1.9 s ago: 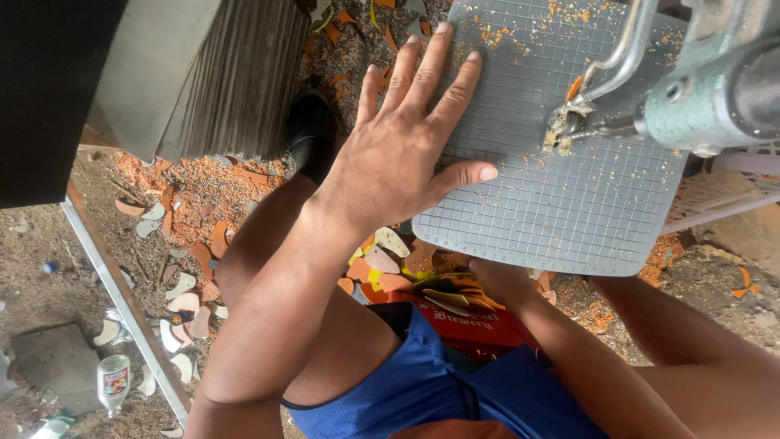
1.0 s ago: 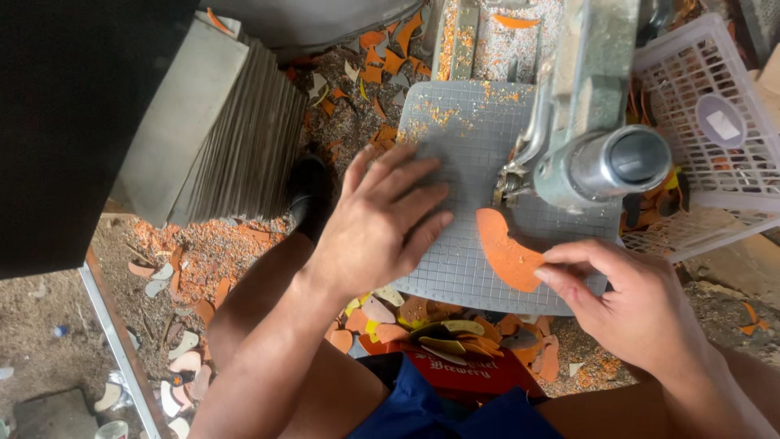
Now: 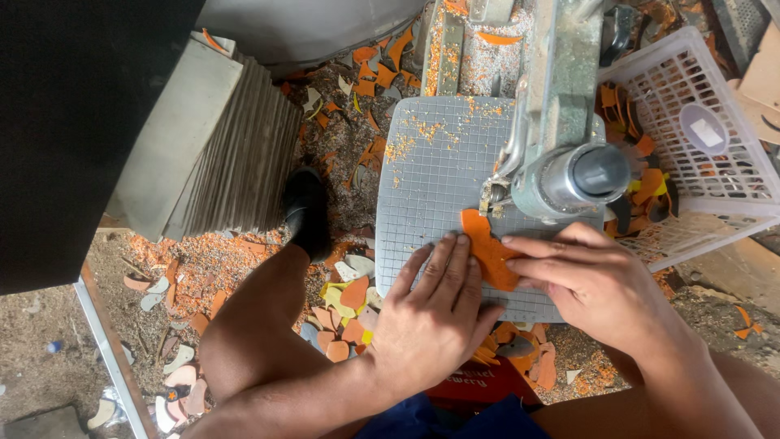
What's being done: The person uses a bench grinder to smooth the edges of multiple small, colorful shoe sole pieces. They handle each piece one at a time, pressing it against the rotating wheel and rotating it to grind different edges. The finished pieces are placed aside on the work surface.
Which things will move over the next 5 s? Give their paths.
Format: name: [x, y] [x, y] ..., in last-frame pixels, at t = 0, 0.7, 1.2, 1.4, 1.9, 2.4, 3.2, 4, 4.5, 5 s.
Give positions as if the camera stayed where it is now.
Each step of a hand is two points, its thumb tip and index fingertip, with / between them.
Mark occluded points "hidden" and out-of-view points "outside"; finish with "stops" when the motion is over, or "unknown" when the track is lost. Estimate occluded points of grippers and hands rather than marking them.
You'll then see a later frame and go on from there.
orange curved sole piece: [490, 251] [491, 245] [489, 241] [490, 240] [488, 237] [483, 233] [472, 222] [471, 210] [469, 200] [469, 190]
left hand: [496, 310]/[466, 266] [492, 302]/[471, 254] [510, 295]/[466, 242] [509, 289]/[467, 239] [500, 280]/[464, 230] [489, 274]/[458, 223] [478, 260]/[456, 207] [460, 246]/[453, 191] [461, 240]/[449, 222] [457, 227]/[451, 206]
right hand: [538, 279]/[520, 268] [539, 272]/[523, 260] [537, 262]/[518, 255] [539, 260]/[518, 252] [517, 259]/[518, 241] [499, 263]/[529, 207] [483, 255]/[527, 201] [480, 247]/[532, 198] [494, 252]/[533, 186] [499, 244]/[522, 187]

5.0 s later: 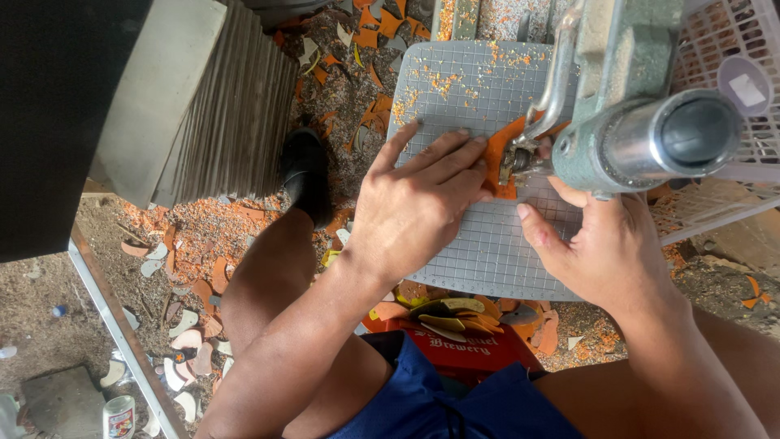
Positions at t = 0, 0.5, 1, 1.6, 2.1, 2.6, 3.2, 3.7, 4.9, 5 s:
orange curved sole piece: [500, 151] [500, 141] [505, 132] [525, 115] [498, 41] [442, 170] [682, 158] hidden hidden hidden
left hand: [484, 193]/[478, 168] [485, 183]/[475, 163] [485, 173]/[475, 153] [495, 152]/[482, 137] [476, 97]/[462, 78] [410, 208]/[399, 205] [432, 231]/[421, 218] [418, 216]/[406, 204] [501, 284]/[487, 229] [509, 284]/[486, 223]
right hand: [528, 212]/[562, 147] [527, 206]/[555, 145] [529, 203]/[549, 145] [536, 199]/[560, 140] [596, 130]/[594, 98] unknown

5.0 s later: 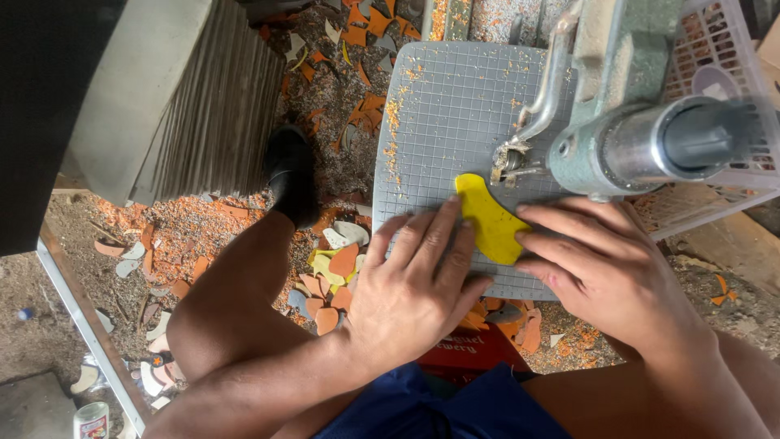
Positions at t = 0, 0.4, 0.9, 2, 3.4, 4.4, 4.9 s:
yellow curved sole piece: [490, 222] [495, 221] [497, 218] [494, 205] [480, 178] [478, 156] [484, 145]
left hand: [486, 282]/[463, 221] [495, 268]/[468, 216] [499, 267]/[472, 215] [493, 255]/[472, 196] [455, 219]/[472, 167] [468, 203]/[453, 189] [472, 193]/[454, 174]
right hand: [529, 268]/[527, 244] [528, 262]/[528, 245] [539, 254]/[532, 244] [513, 242]/[547, 183] [470, 215]/[545, 148] [493, 229]/[555, 142] [495, 221]/[542, 143]

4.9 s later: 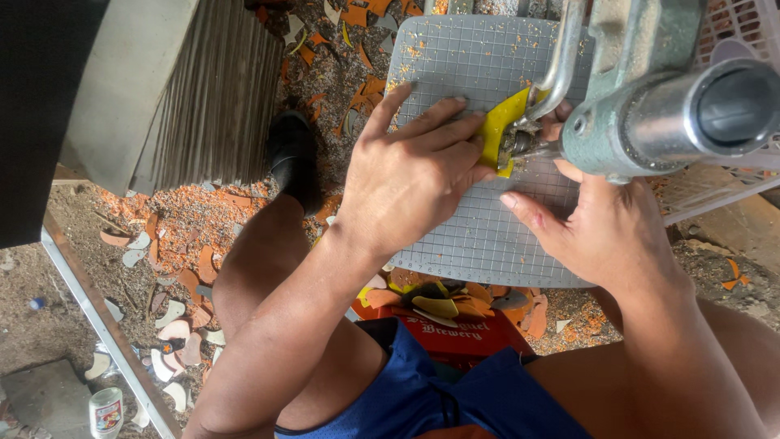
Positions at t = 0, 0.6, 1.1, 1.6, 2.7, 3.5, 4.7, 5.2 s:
yellow curved sole piece: [500, 124] [505, 110] [521, 89] [534, 58] hidden hidden hidden hidden
left hand: [487, 174]/[469, 155] [487, 160]/[477, 136] [495, 138]/[484, 124] [465, 81]/[492, 49] [407, 125]/[378, 64] [440, 124]/[420, 55] [495, 275]/[477, 218] [515, 274]/[481, 234]
right hand: [509, 204]/[561, 122] [505, 197]/[552, 119] [509, 187]/[558, 106] [580, 90]/[612, 35] [571, 170]/[576, 155] [461, 284]/[456, 277] [502, 287]/[512, 245] [541, 256]/[526, 229]

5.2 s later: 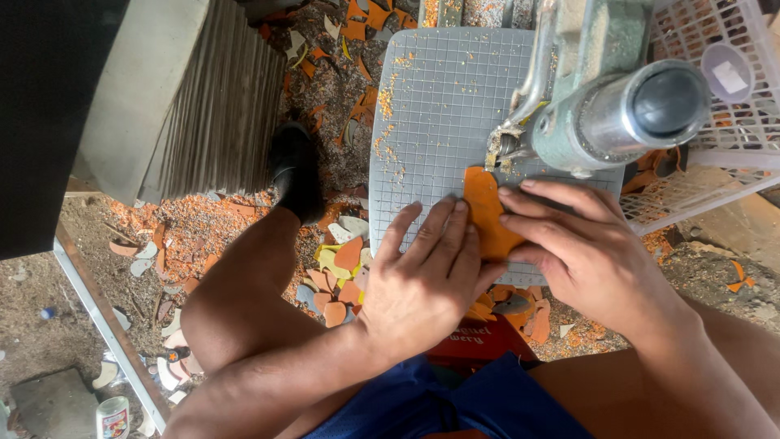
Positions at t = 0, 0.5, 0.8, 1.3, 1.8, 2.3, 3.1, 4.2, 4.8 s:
orange curved sole piece: [489, 216] [494, 199] [495, 197] [492, 193] [497, 190] [495, 185] [489, 175] [477, 158] [479, 149]
left hand: [500, 268]/[466, 230] [518, 252]/[477, 216] [518, 252]/[478, 218] [515, 248]/[478, 220] [519, 238]/[481, 239] [505, 234]/[473, 228] [495, 222]/[463, 215] [472, 212]/[457, 181] [469, 204]/[448, 177]
right hand: [528, 251]/[511, 225] [547, 233]/[516, 212] [548, 231]/[514, 214] [541, 225]/[513, 217] [541, 222]/[523, 204] [516, 229]/[546, 154] [509, 220]/[547, 152] [486, 203]/[547, 159] [485, 192]/[547, 146]

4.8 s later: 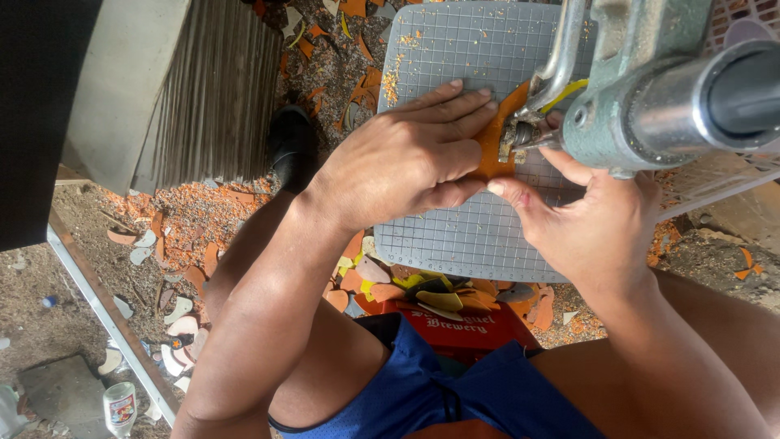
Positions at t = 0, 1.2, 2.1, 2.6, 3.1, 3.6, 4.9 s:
orange curved sole piece: [495, 139] [493, 116] [508, 88] [451, 71] [479, 243] [644, 154] hidden
left hand: [479, 196]/[458, 168] [486, 162]/[469, 138] [491, 137]/[471, 125] [436, 139]/[429, 123] [443, 247]/[473, 252] [435, 204]/[405, 202] [446, 195]/[448, 171]
right hand: [495, 184]/[562, 135] [525, 178]/[559, 124] [521, 175]/[548, 121] [646, 30]/outside [504, 256]/[503, 227] [588, 230]/[604, 213] [538, 253]/[524, 239]

